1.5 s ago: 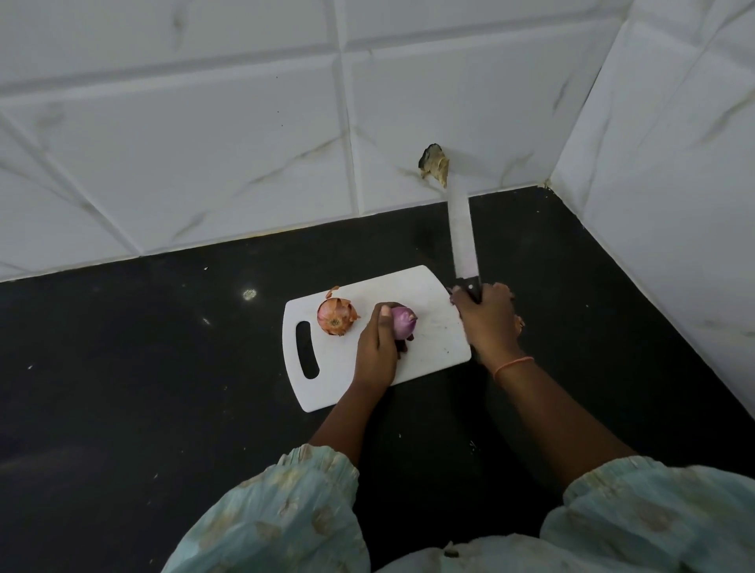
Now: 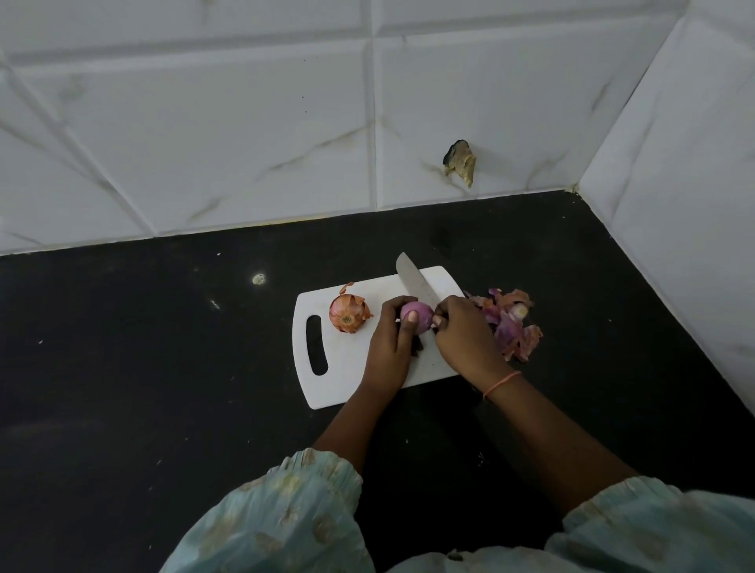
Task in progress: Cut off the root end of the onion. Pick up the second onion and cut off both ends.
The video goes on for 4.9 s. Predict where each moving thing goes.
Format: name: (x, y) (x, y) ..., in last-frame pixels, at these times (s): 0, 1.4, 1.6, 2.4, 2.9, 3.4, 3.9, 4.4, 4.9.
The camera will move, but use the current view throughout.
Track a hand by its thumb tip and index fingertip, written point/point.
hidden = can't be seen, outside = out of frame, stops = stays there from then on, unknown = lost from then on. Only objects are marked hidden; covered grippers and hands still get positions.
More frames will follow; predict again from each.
small peeled purple onion: (415, 317) (377, 287) (342, 319) (348, 359) (351, 353) stops
pinkish-brown onion: (348, 312) (348, 312) (348, 312) (348, 312) (351, 306) (379, 271) (358, 302) (355, 307) (392, 291)
black-handled kitchen knife: (426, 294) (432, 303) (438, 303) (423, 303) (417, 286) (434, 330) (434, 315) (438, 340) (484, 304)
left hand: (411, 310)/(414, 301) (369, 285)/(369, 274) (361, 324)/(337, 306) (368, 349)/(346, 328) (371, 320)/(346, 285) (385, 269)/(368, 252) (372, 308)/(350, 283) (365, 312)/(343, 289) (399, 294)/(378, 266)
right hand: (439, 314)/(437, 316) (440, 334)/(444, 312) (443, 329)/(442, 311) (403, 334)/(409, 316) (400, 311)/(397, 312) (522, 286)/(521, 306) (439, 341)/(439, 323) (454, 376)/(451, 332) (484, 353)/(488, 312)

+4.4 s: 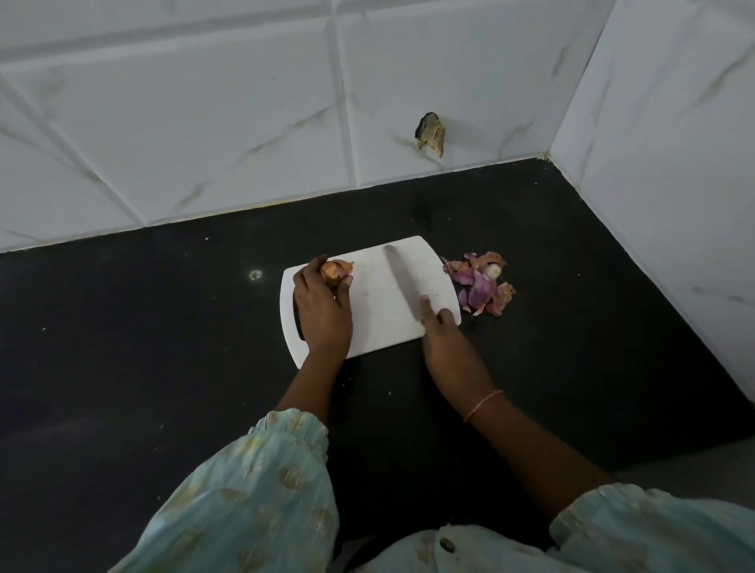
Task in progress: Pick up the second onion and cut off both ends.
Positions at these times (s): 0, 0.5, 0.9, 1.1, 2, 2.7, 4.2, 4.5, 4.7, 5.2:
pinkish-brown onion: (335, 274) (368, 254) (399, 267) (418, 256) (426, 251) (426, 241) (439, 246) (413, 260) (381, 283) (398, 277)
black-handled kitchen knife: (413, 298) (450, 259) (418, 293) (420, 298) (420, 298) (420, 298) (420, 298) (420, 298) (414, 290) (443, 286)
papery orange-brown onion skin: hidden hidden hidden hidden (480, 244) (537, 272) stops
left hand: (345, 279)/(324, 259) (374, 258)/(354, 233) (383, 259)/(412, 257) (410, 248)/(437, 243) (417, 237)/(442, 245) (415, 222)/(445, 251) (415, 233)/(442, 237) (426, 255)/(409, 246) (398, 280)/(377, 268) (406, 282)/(393, 265)
right hand: (431, 332)/(427, 292) (457, 307)/(458, 269) (428, 293)/(430, 278) (416, 255)/(423, 222) (485, 231)/(481, 226) (419, 258)/(430, 220) (456, 224)/(452, 233) (454, 253)/(448, 246) (410, 317)/(425, 294) (446, 302)/(452, 292)

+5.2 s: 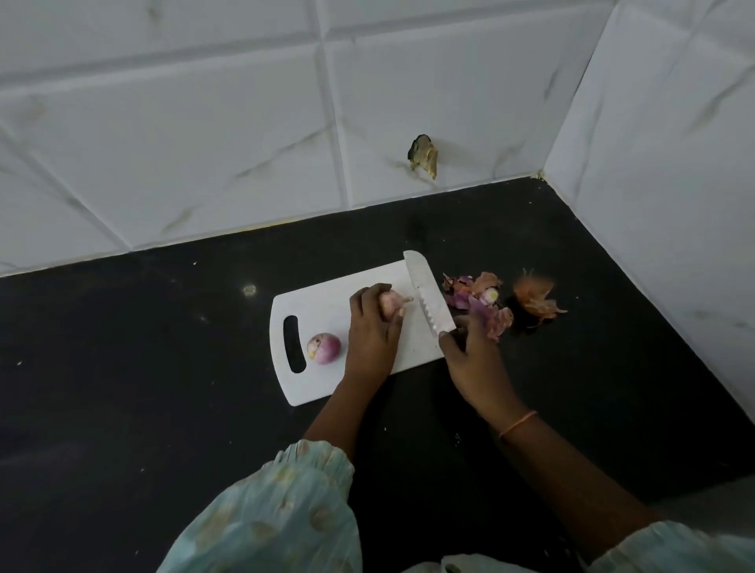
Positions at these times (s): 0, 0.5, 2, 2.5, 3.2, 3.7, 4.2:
black-handled kitchen knife: (439, 319) (428, 320) (418, 308) (410, 310) (417, 309) stops
left hand: (400, 309)/(387, 291) (401, 321)/(384, 292) (405, 323)/(389, 294) (407, 315)/(381, 299) (411, 330)/(395, 303) stops
right hand: (442, 330)/(448, 320) (433, 330)/(439, 329) (423, 325)/(434, 341) (416, 329)/(427, 336) (426, 327)/(436, 336) (423, 322)/(432, 331) (427, 317)/(438, 330)

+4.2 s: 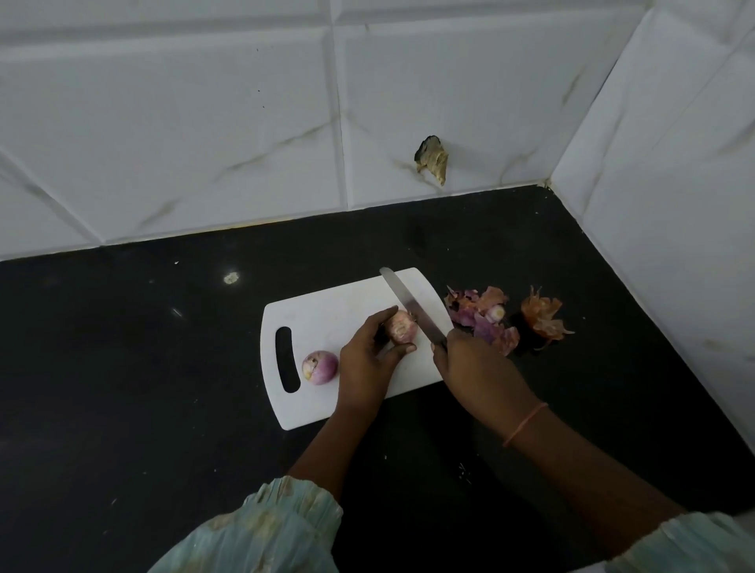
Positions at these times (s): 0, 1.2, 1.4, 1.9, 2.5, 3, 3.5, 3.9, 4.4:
black-handled kitchen knife: (429, 327) (420, 334) (429, 329) (471, 317) (465, 331) (457, 326) (426, 337) stops
right hand: (434, 339)/(444, 351) (426, 352)/(438, 355) (436, 349)/(447, 354) (476, 337)/(485, 336) (473, 356)/(485, 349) (459, 344)/(460, 353) (432, 358)/(435, 378) (438, 350)/(440, 363) (441, 351)/(447, 369)

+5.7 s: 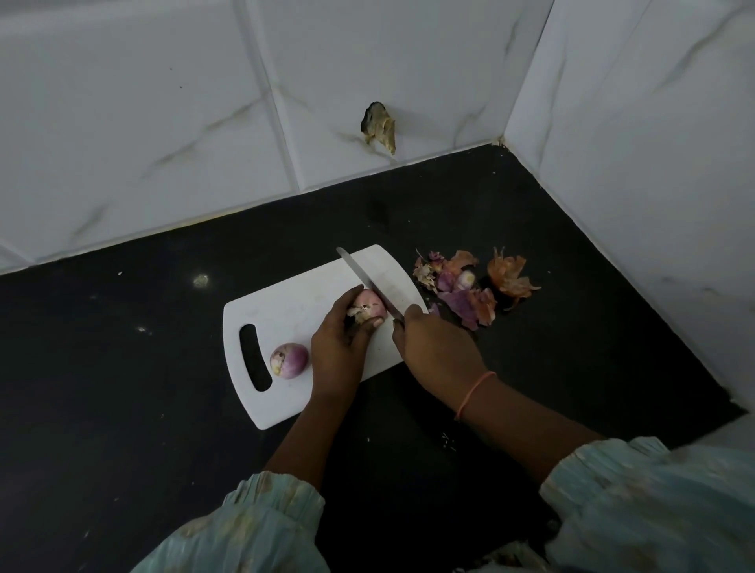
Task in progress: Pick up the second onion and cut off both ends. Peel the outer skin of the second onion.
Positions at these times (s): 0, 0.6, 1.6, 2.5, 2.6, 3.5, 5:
pinkish-brown onion: (368, 308) (370, 311) (362, 313) (364, 299) (363, 299) (387, 307) (422, 297)
black-handled kitchen knife: (386, 302) (393, 311) (401, 309) stops
left hand: (370, 320)/(358, 289) (375, 322)/(364, 291) (381, 329)/(354, 298) (340, 289)/(367, 281) (339, 288)/(368, 285) (368, 286)/(389, 291) (407, 274)/(444, 290)
right hand: (395, 316)/(407, 320) (397, 324)/(409, 330) (420, 341)/(422, 306) (363, 284)/(362, 280) (362, 281)/(362, 282) (451, 286)/(451, 264) (413, 290)/(413, 287)

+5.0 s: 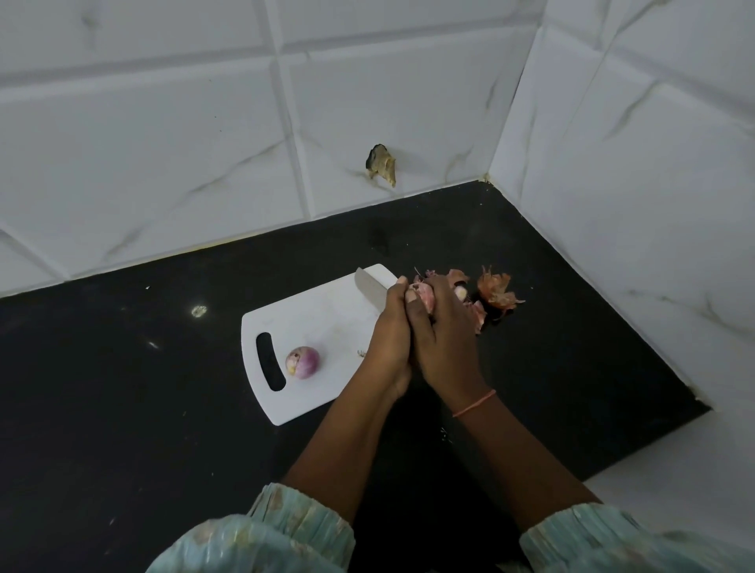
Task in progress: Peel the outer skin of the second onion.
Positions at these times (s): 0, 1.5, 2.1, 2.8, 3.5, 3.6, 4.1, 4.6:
pinkish-brown onion: (421, 298) (461, 284) (457, 295) (479, 284) (501, 289) (501, 287) (446, 289) (452, 285)
left hand: (408, 280)/(439, 293) (453, 253)/(476, 303) (449, 255)/(465, 270) (476, 280)/(482, 260) (492, 303)/(500, 268) (505, 300)/(511, 265) (432, 270)/(447, 273) (443, 273)/(470, 283)
right hand: (415, 290)/(414, 290) (461, 279)/(460, 273) (472, 271)/(469, 274) (495, 270)/(466, 272) (510, 277)/(492, 280) (501, 277)/(487, 282) (486, 277)/(491, 267) (446, 281)/(444, 274)

